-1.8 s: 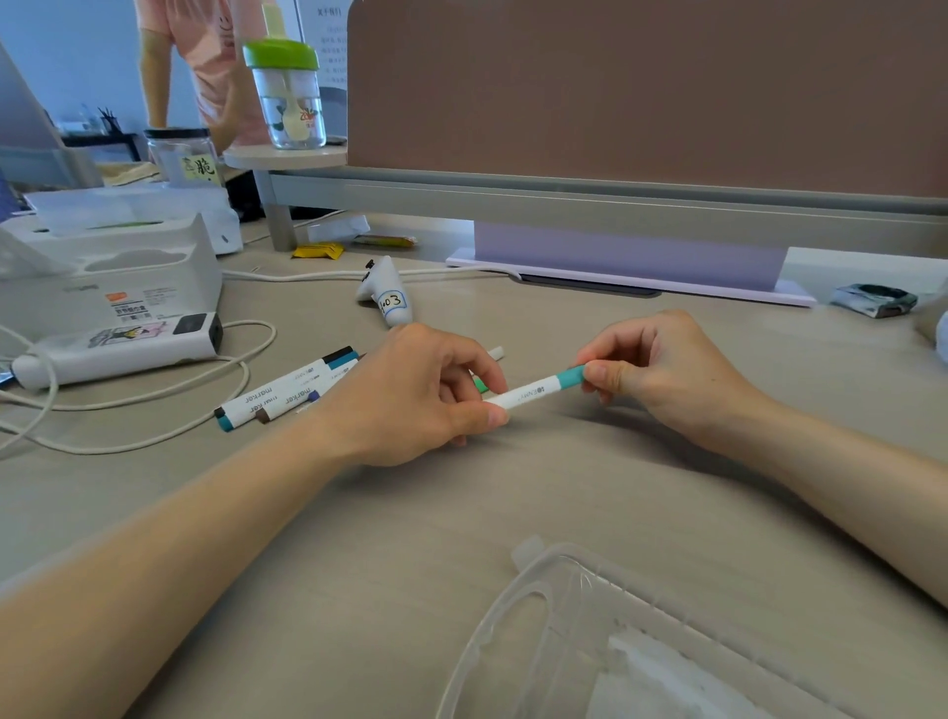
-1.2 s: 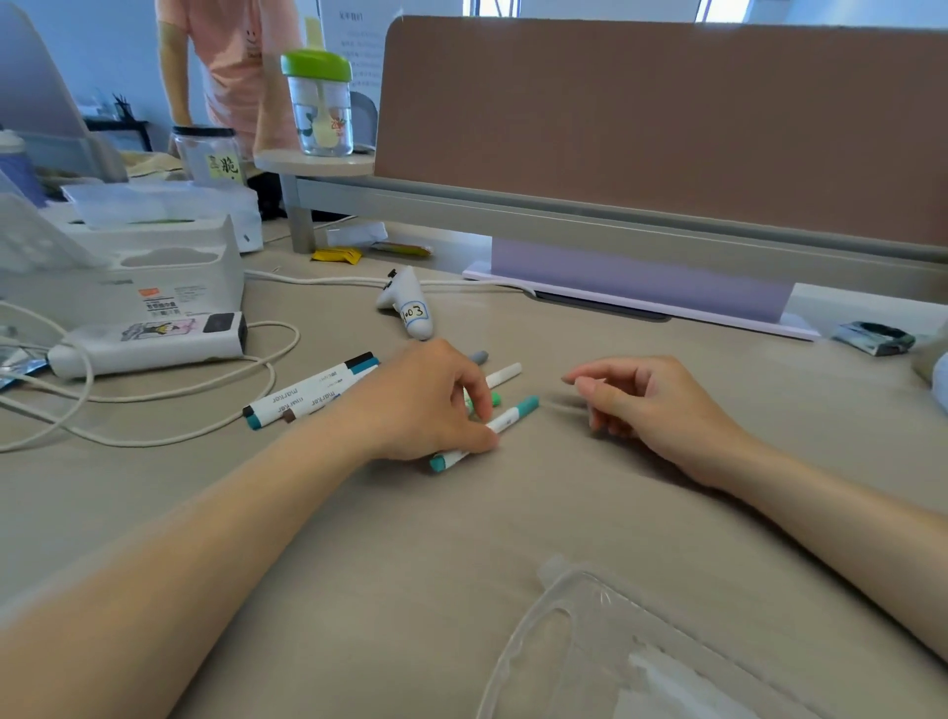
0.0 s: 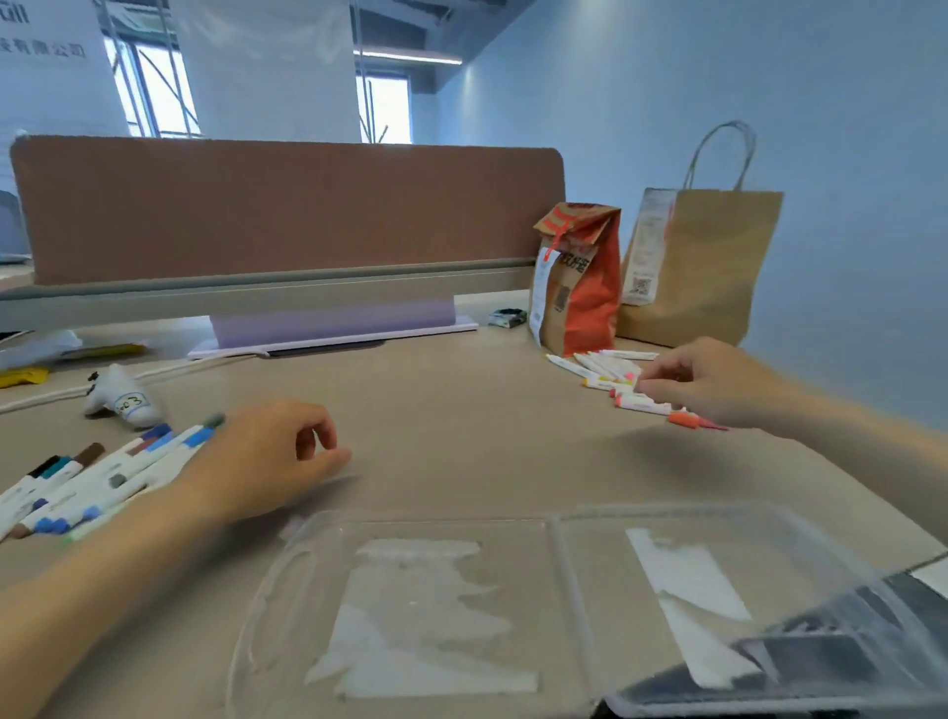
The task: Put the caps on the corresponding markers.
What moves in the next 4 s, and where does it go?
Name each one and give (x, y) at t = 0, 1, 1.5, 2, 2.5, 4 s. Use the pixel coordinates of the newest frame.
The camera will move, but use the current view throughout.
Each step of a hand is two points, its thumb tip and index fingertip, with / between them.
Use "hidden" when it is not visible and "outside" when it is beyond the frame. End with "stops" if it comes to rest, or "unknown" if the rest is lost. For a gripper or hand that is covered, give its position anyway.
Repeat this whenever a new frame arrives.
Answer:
white marker with golden yellow end: (570, 366) (570, 366) (570, 366) (587, 378) (593, 353) (729, 346)
left hand: (351, 451)/(330, 454) (634, 475)/(606, 451) (578, 359)/(589, 358) (590, 372)/(599, 372) (599, 353)/(604, 352) (698, 378)/(683, 381)
right hand: (639, 387)/(637, 403) (691, 352)/(692, 366) (680, 344)/(674, 356) (676, 344)/(671, 354) (676, 336)/(668, 346) (718, 334)/(710, 345)

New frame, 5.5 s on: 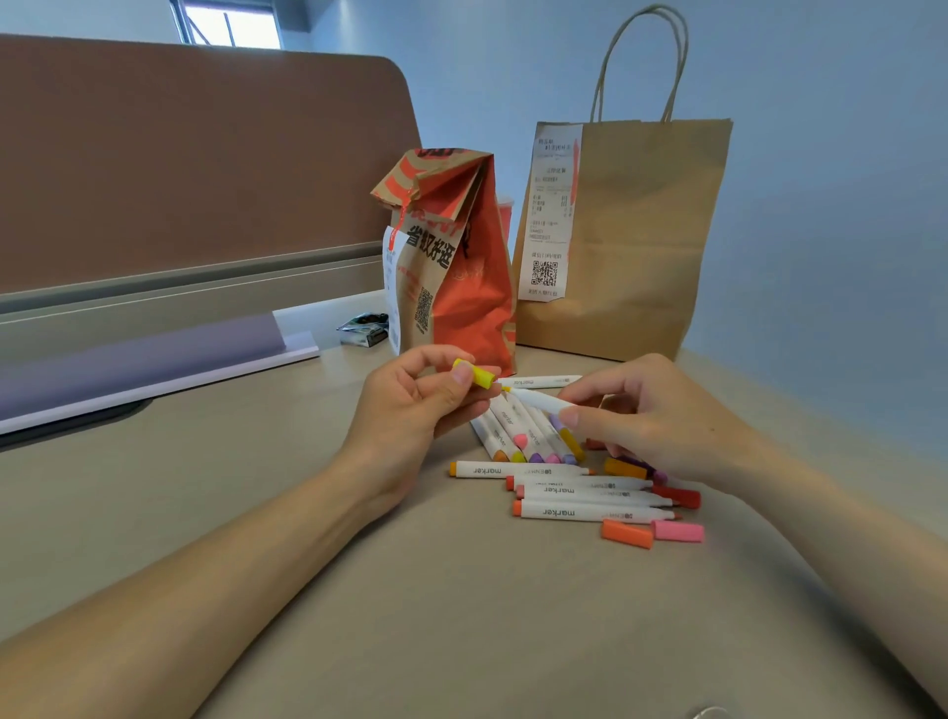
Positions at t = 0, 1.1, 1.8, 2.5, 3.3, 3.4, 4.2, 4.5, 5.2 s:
white marker with golden yellow end: (550, 405) (566, 376) (634, 364) (644, 356) (637, 350) (623, 356) (561, 394) (560, 402) (505, 415)
lime yellow cap: (474, 374) (481, 384) (515, 441) (495, 450) (472, 460) stops
golden yellow cap: (572, 442) (572, 442) (572, 442) (607, 439) (574, 369) (524, 365) (468, 394) (477, 401) (429, 395)
left hand: (469, 370)/(473, 361) (488, 398)/(482, 379) (526, 448)/(522, 437) (618, 452)/(608, 440) (545, 382)/(569, 365) (506, 379)/(517, 360) (476, 406)/(459, 384) (483, 414)/(474, 389) (448, 404)/(458, 394)
right hand: (557, 410)/(543, 408) (580, 389)/(579, 360) (648, 362)/(636, 368) (660, 354)/(643, 366) (646, 364)/(625, 350) (632, 367)/(614, 358) (589, 394)/(566, 393) (577, 406)/(556, 402) (562, 413)/(542, 398)

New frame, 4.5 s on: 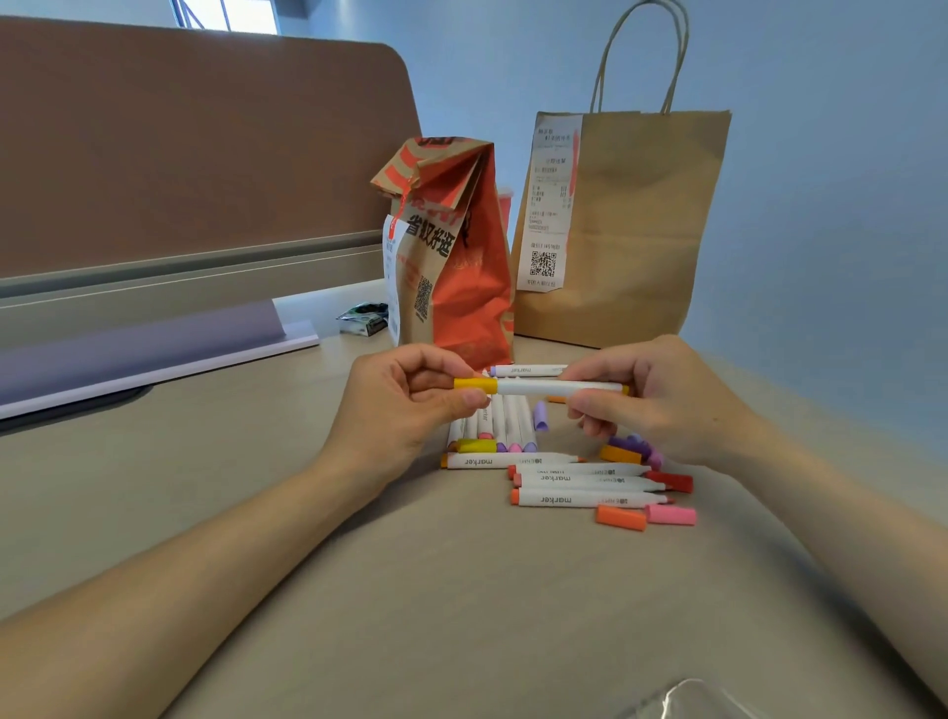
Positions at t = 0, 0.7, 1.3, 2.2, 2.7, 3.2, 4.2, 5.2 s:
white marker with golden yellow end: (557, 387) (506, 399) (449, 503) (456, 510) stops
golden yellow cap: (476, 385) (431, 379) hidden hidden (404, 465) stops
white marker with orange end: (510, 461) (510, 461) (510, 461) (507, 460) (473, 378) (470, 382) (471, 388) (489, 441)
orange cap: (621, 455) (621, 455) (621, 455) (621, 455) (619, 453) (610, 453) (608, 450) (569, 409)
left hand: (481, 400)/(472, 375) (447, 391)/(457, 380) (405, 472)/(418, 461) (492, 453)/(479, 447) (451, 390)/(469, 395) (460, 400)/(483, 392) (460, 404)/(485, 398) (467, 451)/(487, 445)
right hand: (574, 393)/(553, 389) (559, 399)/(540, 385) (574, 400)/(554, 408) (605, 412)/(608, 420) (606, 444)/(597, 438) (592, 436)/(587, 440) (598, 453)/(592, 447) (565, 415)/(550, 399)

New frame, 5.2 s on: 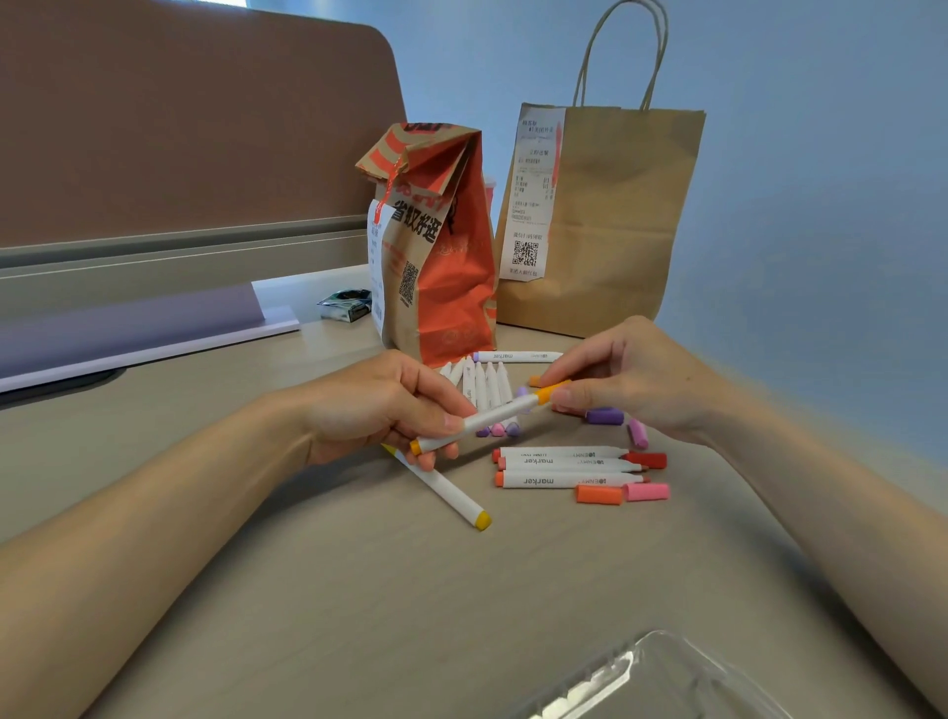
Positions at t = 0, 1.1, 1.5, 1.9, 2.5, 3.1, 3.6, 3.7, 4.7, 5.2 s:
lime yellow cap: (449, 432) (449, 432) (449, 432) (449, 432) (449, 432) (449, 432) (449, 432) (449, 432) (547, 350) (525, 356)
white marker with orange end: (474, 422) (482, 405) (478, 406) (412, 399) (397, 498) (409, 504) stops
orange cap: (551, 391) (548, 353) (543, 345) (425, 321) (345, 472) (348, 486) stops
white marker with lime yellow end: hidden hidden hidden (449, 394) (449, 394) (449, 394) (435, 383) (427, 361) (414, 383) (426, 397)
left hand: (453, 431)/(472, 425) (451, 420)/(483, 416) (472, 412)/(503, 396) (414, 409)/(446, 299) (398, 481)/(369, 432) (434, 376)/(424, 391) (425, 388)/(400, 401) (417, 368)/(393, 391) (392, 407)/(396, 396) (398, 419)/(402, 405)
right hand: (547, 397)/(533, 381) (564, 351)/(545, 342) (553, 343)/(535, 334) (558, 345)/(538, 333) (530, 387)/(515, 387) (548, 371)/(540, 379) (523, 403)/(514, 407) (513, 406)/(504, 410) (542, 352)/(520, 343) (527, 364)/(519, 356)

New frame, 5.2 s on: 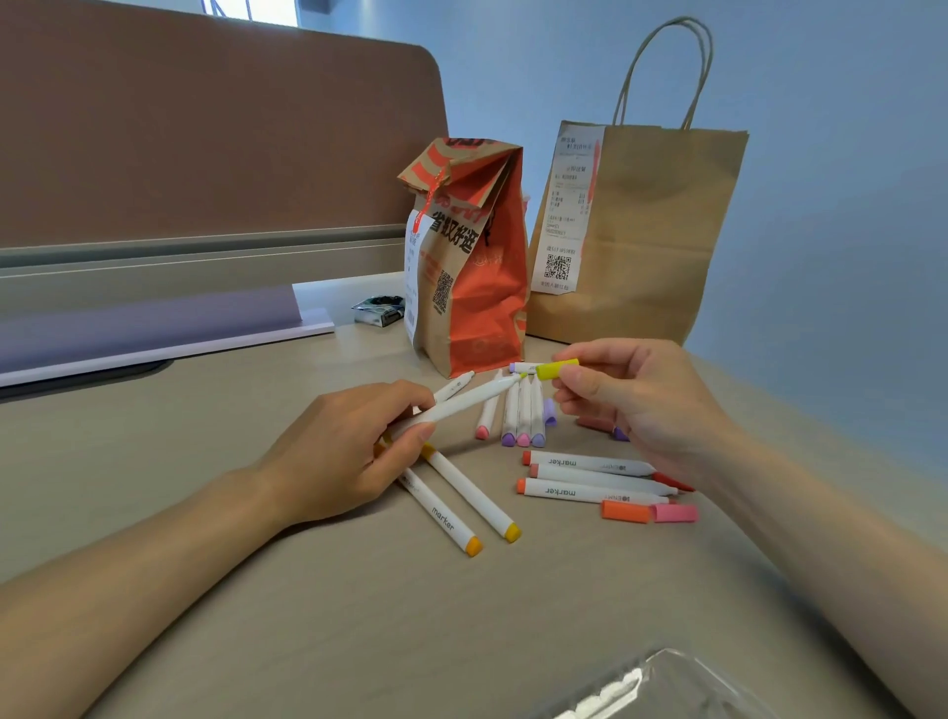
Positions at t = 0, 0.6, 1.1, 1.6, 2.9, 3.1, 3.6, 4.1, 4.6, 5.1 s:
lime yellow cap: (557, 368) (534, 384) (519, 386) (498, 400) (352, 453) stops
white marker with lime yellow end: (456, 403) (458, 385) (445, 379) (429, 448) (397, 506) stops
white marker with tan end: (449, 390) (449, 390) (449, 390) (449, 390) (449, 390) (438, 398) (435, 381) (471, 383) (496, 381) (510, 382)
tan orange cap: (571, 396) (571, 396) (571, 396) (571, 396) (571, 396) (571, 396) (571, 396) (572, 392) (594, 359) (574, 371)
left hand: (429, 423)/(433, 410) (424, 385)/(430, 380) (400, 371)/(416, 373) (454, 447)/(470, 398) (401, 401)/(372, 408) (442, 389)/(405, 398) (428, 391)/(411, 405) (452, 394)/(444, 396) (470, 395)/(463, 395) (486, 393)/(478, 396)
right hand: (558, 377)/(550, 368) (537, 393)/(523, 381) (521, 393)/(504, 385) (505, 405)/(486, 385) (595, 359)/(587, 365) (618, 370)/(611, 377) (600, 379)/(589, 367) (577, 391)/(568, 393) (596, 352)/(585, 346) (579, 373)/(570, 366)

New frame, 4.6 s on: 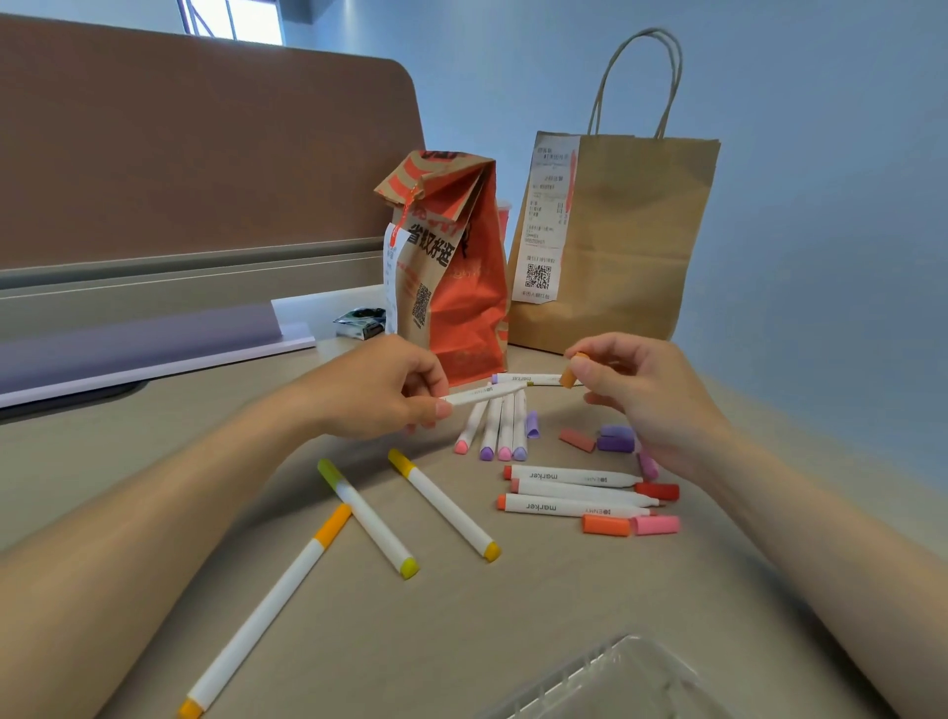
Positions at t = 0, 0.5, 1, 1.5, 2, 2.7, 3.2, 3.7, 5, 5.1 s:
white marker with tan end: (477, 394) (490, 395) (486, 397) (495, 397) (446, 407) (438, 477) stops
tan orange cap: (572, 371) (552, 383) (541, 392) (551, 370) hidden hidden hidden hidden (377, 443) (377, 443)
white marker with pink end: (474, 422) (474, 422) (474, 422) (474, 422) (474, 422) (474, 422) (465, 422) (469, 416) (493, 393) (499, 395)
bright pink cap: (658, 525) (658, 525) (658, 525) (658, 525) (658, 525) (658, 525) (658, 525) (658, 525) (602, 376) (597, 380)
left hand: (449, 410)/(442, 410) (464, 408)/(457, 411) (462, 407)/(463, 403) (483, 397)/(505, 395) (437, 405)/(474, 410) (481, 402)/(462, 410) (456, 418)/(444, 440) (462, 433)/(437, 442) (451, 411)/(459, 420) (457, 414)/(462, 422)
right hand: (575, 364)/(564, 358) (558, 386)/(549, 378) (550, 395)/(542, 393) (560, 361)/(543, 368) (584, 361)/(575, 364) (598, 389)/(599, 402) (626, 469)/(663, 465) (639, 456)/(635, 451) (594, 385)/(593, 378) (590, 390)/(587, 380)

